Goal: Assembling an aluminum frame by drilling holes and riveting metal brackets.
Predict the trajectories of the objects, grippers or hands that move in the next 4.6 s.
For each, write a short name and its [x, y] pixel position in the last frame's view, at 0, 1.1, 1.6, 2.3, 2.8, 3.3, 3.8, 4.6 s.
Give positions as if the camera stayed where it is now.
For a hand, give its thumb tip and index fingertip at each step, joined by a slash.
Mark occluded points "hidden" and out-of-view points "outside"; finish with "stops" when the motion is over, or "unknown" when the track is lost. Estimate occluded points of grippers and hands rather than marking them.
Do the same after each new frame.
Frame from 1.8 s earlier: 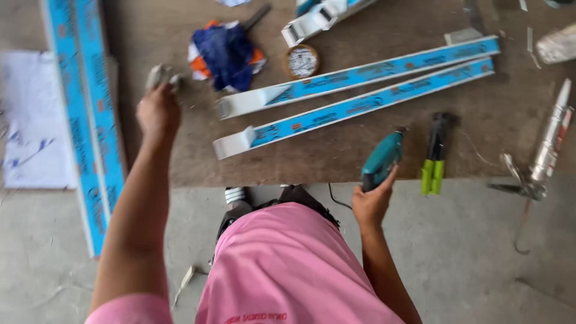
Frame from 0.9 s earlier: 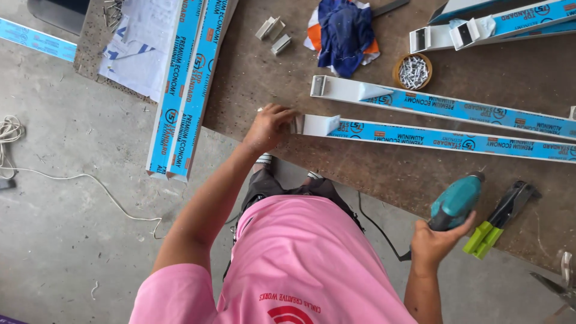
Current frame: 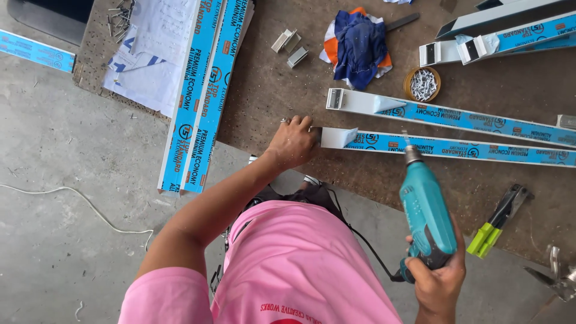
teal electric drill: [427, 212] [370, 204] [370, 196] [366, 193] [362, 191] [353, 178] [361, 178] [359, 181]
small metal bracket: [317, 136] [319, 147] stops
left hand: [320, 146]/[311, 138] [316, 160]/[317, 135] [315, 160]/[317, 135] [317, 160]/[316, 137] stops
right hand: [411, 255]/[450, 215] [392, 246]/[384, 188] [394, 236]/[383, 180] [391, 234]/[378, 178] [388, 230]/[375, 174] [391, 204]/[360, 154] [392, 207]/[366, 155] [401, 211]/[363, 156]

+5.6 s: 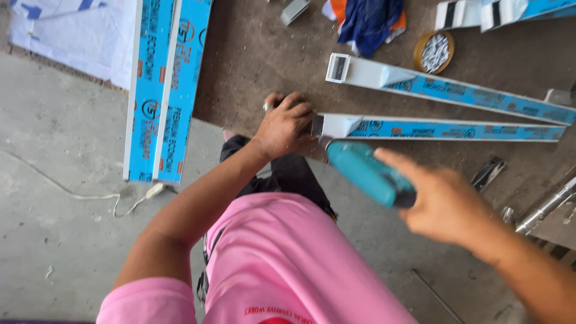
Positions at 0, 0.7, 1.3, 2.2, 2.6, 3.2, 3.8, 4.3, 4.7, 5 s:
teal electric drill: [367, 172] [485, 217] [450, 162] stops
rivet gun with green handles: [486, 176] [486, 176] [486, 176] [519, 247] [506, 206] [483, 189] [455, 180] [371, 138] [361, 133] [362, 134]
aluminum profile with blue film: [442, 130] [446, 130] [447, 125] [447, 125] [447, 125] [447, 125] [447, 125] [432, 123] [428, 121] [428, 121]
small metal bracket: [317, 126] [315, 126] hidden hidden hidden [512, 221] [386, 168] [327, 142] [321, 135] [321, 134]
blind rivet: hidden hidden hidden hidden hidden outside [464, 130] [392, 99] [381, 97] [382, 98]
left hand: [313, 139]/[313, 114] [316, 140]/[319, 109] [431, 67]/[424, 68] [429, 50]/[432, 51] [445, 52]/[453, 49] outside [476, 141]/[477, 99] [320, 143]/[315, 125] [312, 136]/[309, 128] [310, 136]/[310, 128]
right hand: [409, 215]/[380, 149] [453, 238]/[520, 229] [472, 185]/[500, 189] [507, 259]/[503, 264] [489, 209]/[484, 215] [492, 195]/[469, 188] [481, 163]/[444, 166] [356, 145]/[384, 125] [348, 143]/[378, 120] [348, 144]/[379, 121]

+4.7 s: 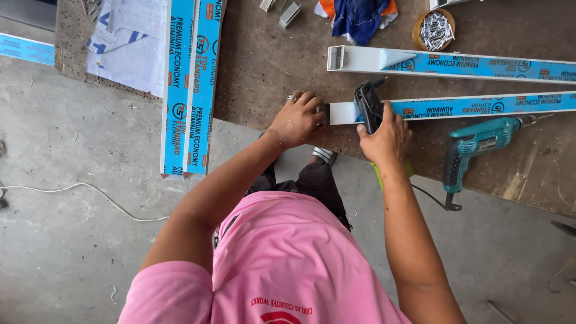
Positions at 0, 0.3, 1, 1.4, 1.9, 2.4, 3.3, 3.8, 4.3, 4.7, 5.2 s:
rivet gun with green handles: [371, 115] [371, 115] [372, 114] [371, 113] [372, 111] [375, 113] [358, 179] [369, 161] [376, 159] [381, 160] [380, 165]
aluminum profile with blue film: [455, 107] [454, 107] [453, 108] [453, 107] [454, 106] [456, 107] [499, 102] [526, 105] [534, 107] [550, 109] [562, 107]
small metal bracket: [325, 114] [326, 114] [326, 113] [325, 112] [325, 111] [327, 112] [360, 101] hidden hidden hidden hidden
blind rivet: [385, 77] [386, 77] [385, 78] [385, 77] [385, 76] [376, 95] [358, 133] [371, 109] hidden hidden hidden
left hand: [324, 125]/[319, 117] [322, 126]/[320, 117] [319, 124]/[319, 117] [319, 123]/[319, 116] [321, 123]/[320, 116] [322, 122]/[320, 116] [359, 109]/[349, 106] [398, 104]/[384, 105] [397, 111]/[387, 112] [400, 109]/[390, 111] [396, 106]/[387, 110]
right hand: [359, 128]/[387, 102] [359, 128]/[388, 101] [359, 127]/[387, 100] [359, 127]/[387, 100] [360, 126]/[388, 99] [359, 127]/[387, 99] [335, 186]/[340, 174] [346, 163]/[347, 154] [348, 153]/[350, 157] [362, 164]/[365, 156] [363, 178]/[368, 157]

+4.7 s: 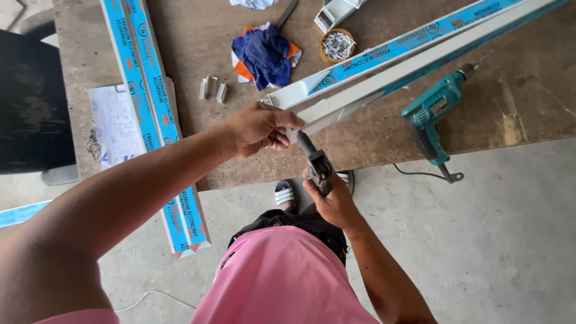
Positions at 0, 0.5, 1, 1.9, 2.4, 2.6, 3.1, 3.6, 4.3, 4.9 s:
rivet gun with green handles: [319, 169] [319, 174] [322, 174] [317, 157] [491, 241] [531, 194] [473, 122] [461, 111] [477, 101] [457, 131]
aluminum profile with blue film: [428, 64] [429, 60] [433, 61] [430, 60] [427, 69] [420, 74] stops
blind rivet: hidden hidden hidden hidden hidden hidden [409, 44] [515, 9] hidden hidden
left hand: [298, 126]/[298, 130] [294, 126]/[296, 130] [298, 126]/[296, 131] [298, 119]/[297, 124] [305, 103]/[295, 100] [354, 47]/[357, 46] [417, 16]/[412, 21] [517, 1]/outside [499, 30]/[500, 30] [496, 14]/[476, 2]
right hand: [304, 179]/[308, 172] [308, 191]/[310, 171] [317, 195]/[319, 171] [303, 165]/[315, 167] [497, 260]/[514, 276] [527, 209]/[539, 203] [506, 109]/[488, 142] [490, 102]/[479, 132] [496, 96]/[479, 119] [483, 109]/[451, 111]

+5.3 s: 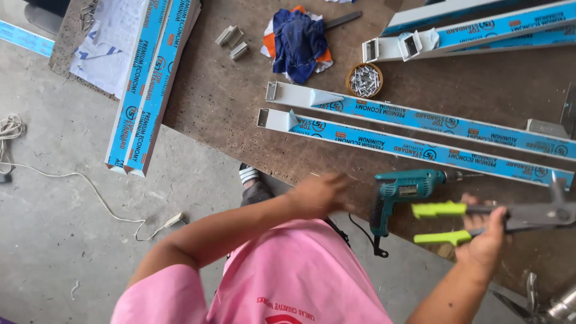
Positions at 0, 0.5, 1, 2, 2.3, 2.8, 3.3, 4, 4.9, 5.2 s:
teal electric drill: [405, 189] [403, 184] [403, 191] [296, 153] [276, 136] [265, 123] [258, 116] [248, 101] [252, 109] [251, 109]
rivet gun with green handles: [495, 220] [438, 217] stops
left hand: [349, 212]/[357, 213] [258, 135]/[252, 106] [260, 138]/[261, 110] [261, 141]/[262, 107] [261, 137]/[263, 112] [263, 137]/[266, 114] stops
right hand: [502, 208]/[488, 204] [379, 189]/[434, 186] [373, 214]/[431, 201] [305, 194]/[317, 145] [286, 169]/[295, 126] [277, 155]/[283, 113] [270, 146]/[279, 108] [264, 128]/[266, 90] [271, 138]/[267, 96] [272, 135]/[266, 94]

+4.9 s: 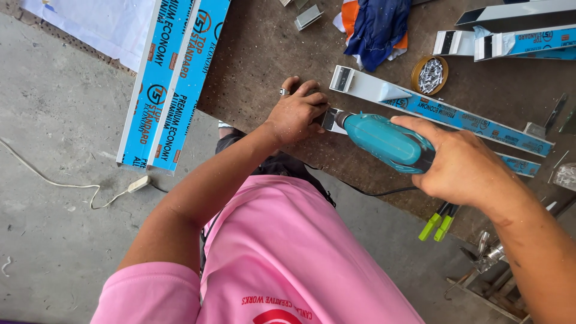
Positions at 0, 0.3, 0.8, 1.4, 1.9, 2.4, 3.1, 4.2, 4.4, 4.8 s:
teal electric drill: [388, 141] [391, 142] [391, 130] [538, 239] [436, 185] stops
rivet gun with green handles: [444, 214] [444, 214] [444, 214] [444, 214] [444, 214] [451, 207] [354, 179] [356, 178] [351, 166] [354, 181]
aluminum profile with blue film: [436, 144] [437, 145] [436, 145] [453, 151] [463, 149] [506, 151] [535, 189] [521, 194] [514, 193] [516, 191]
small metal bracket: [328, 119] [329, 118] [328, 118] [326, 119] [339, 107] hidden hidden hidden hidden hidden
blind rivet: hidden hidden hidden hidden [507, 192] [471, 174] [389, 133] hidden hidden hidden
left hand: [321, 132]/[327, 105] [322, 131]/[328, 106] [321, 132]/[327, 105] [321, 135]/[330, 106] [335, 122]/[345, 98] [381, 96]/[362, 90] [422, 122]/[398, 123] [410, 144]/[386, 143] [410, 145]/[386, 141] [406, 142]/[385, 143]
right hand: [414, 181]/[394, 120] [421, 180]/[395, 119] [422, 166]/[401, 112] [505, 285]/[500, 234] [389, 186]/[427, 180] [437, 211]/[452, 214] [343, 180]/[342, 171] [345, 188]/[343, 177] [335, 171]/[334, 174] [335, 189]/[342, 184]

